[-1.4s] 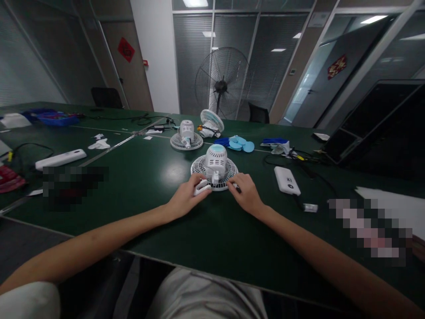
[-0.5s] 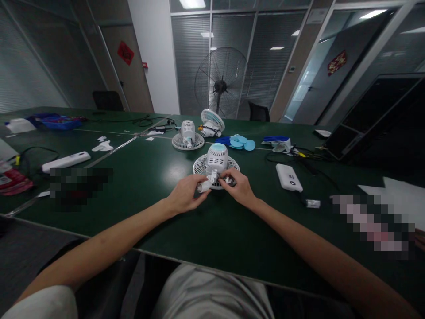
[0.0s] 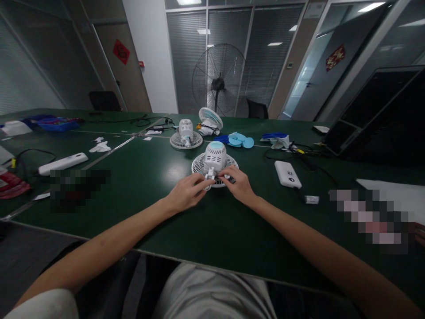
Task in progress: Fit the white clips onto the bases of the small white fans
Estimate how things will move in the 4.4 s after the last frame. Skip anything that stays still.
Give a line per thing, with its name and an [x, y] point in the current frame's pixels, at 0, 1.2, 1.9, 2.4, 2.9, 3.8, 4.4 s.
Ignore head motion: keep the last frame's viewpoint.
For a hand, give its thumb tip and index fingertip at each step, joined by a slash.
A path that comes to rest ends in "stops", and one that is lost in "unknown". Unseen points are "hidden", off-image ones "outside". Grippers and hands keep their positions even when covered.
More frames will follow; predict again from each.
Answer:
left hand: [204, 190]/[214, 181] [204, 188]/[213, 179] [206, 189]/[213, 181] [206, 179]/[211, 170] [208, 187]/[215, 174] stops
right hand: [221, 178]/[219, 176] [221, 180]/[220, 174] [219, 182]/[214, 180] [216, 180]/[215, 177] [216, 182]/[216, 174] stops

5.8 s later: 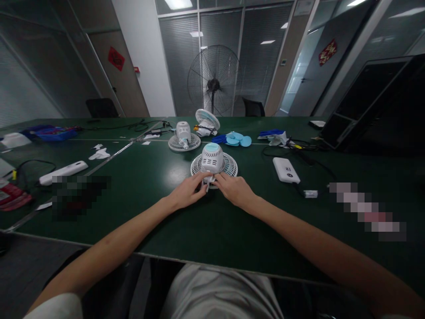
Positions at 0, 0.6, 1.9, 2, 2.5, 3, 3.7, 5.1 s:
right hand: [212, 185]/[215, 185] [214, 177]/[212, 191] [214, 179]/[214, 191] [215, 177]/[212, 192] [213, 179]/[213, 188] [211, 184]/[214, 186] [214, 176]/[213, 192] [212, 179]/[213, 194]

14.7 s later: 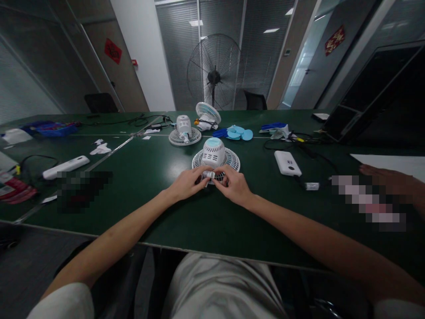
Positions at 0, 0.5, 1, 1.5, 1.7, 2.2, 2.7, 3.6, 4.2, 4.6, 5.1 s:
small white fan with light blue cap: [215, 157] [215, 157] [215, 157] [215, 157] [203, 161] [145, 144] [145, 136] stops
small white fan without cap: [185, 131] [185, 131] [185, 131] [185, 131] [185, 131] [185, 131] [185, 131] [187, 130] [186, 131] [187, 133] [205, 149]
white plastic clip: [208, 176] [208, 176] [208, 177] [205, 175] [182, 171] [136, 152] [135, 146] stops
left hand: [209, 180]/[213, 171] [209, 180]/[214, 171] [209, 180]/[213, 171] [207, 179]/[208, 170] [187, 175]/[189, 167] [142, 156]/[138, 149] [162, 143]/[159, 130] [180, 137]/[176, 132] [179, 137]/[176, 133] [184, 141]/[181, 136] [193, 161]/[192, 155]
right hand: [215, 181]/[214, 173] [214, 177]/[215, 179] [214, 181]/[214, 174] [215, 175]/[216, 183] [214, 178]/[215, 187] [212, 182]/[213, 189] [209, 187]/[210, 192] [210, 190]/[212, 194] [209, 190]/[211, 194] [210, 187]/[211, 191] [231, 158]/[227, 150]

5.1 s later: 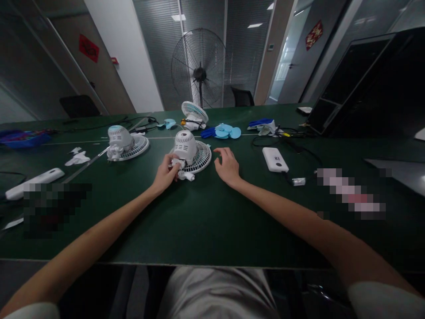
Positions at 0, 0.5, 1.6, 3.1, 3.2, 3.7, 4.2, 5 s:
small white fan without cap: [190, 152] [191, 156] [210, 162] stops
white plastic clip: [187, 176] [187, 176] [187, 188] [190, 185] [190, 185] [190, 183] [189, 183] [195, 188]
left hand: [179, 166]/[178, 160] [180, 172]/[178, 166] [197, 188]/[193, 187] [198, 187]/[198, 182] [199, 186]/[197, 182] [200, 182]/[196, 179] [200, 183]/[195, 175] [197, 176]/[200, 174]
right hand: [219, 159]/[214, 151] [204, 152]/[201, 148] [218, 181]/[212, 176] [209, 181]/[205, 173] [209, 181]/[204, 173] [209, 181]/[207, 172] [208, 182]/[203, 174] [210, 182]/[200, 173]

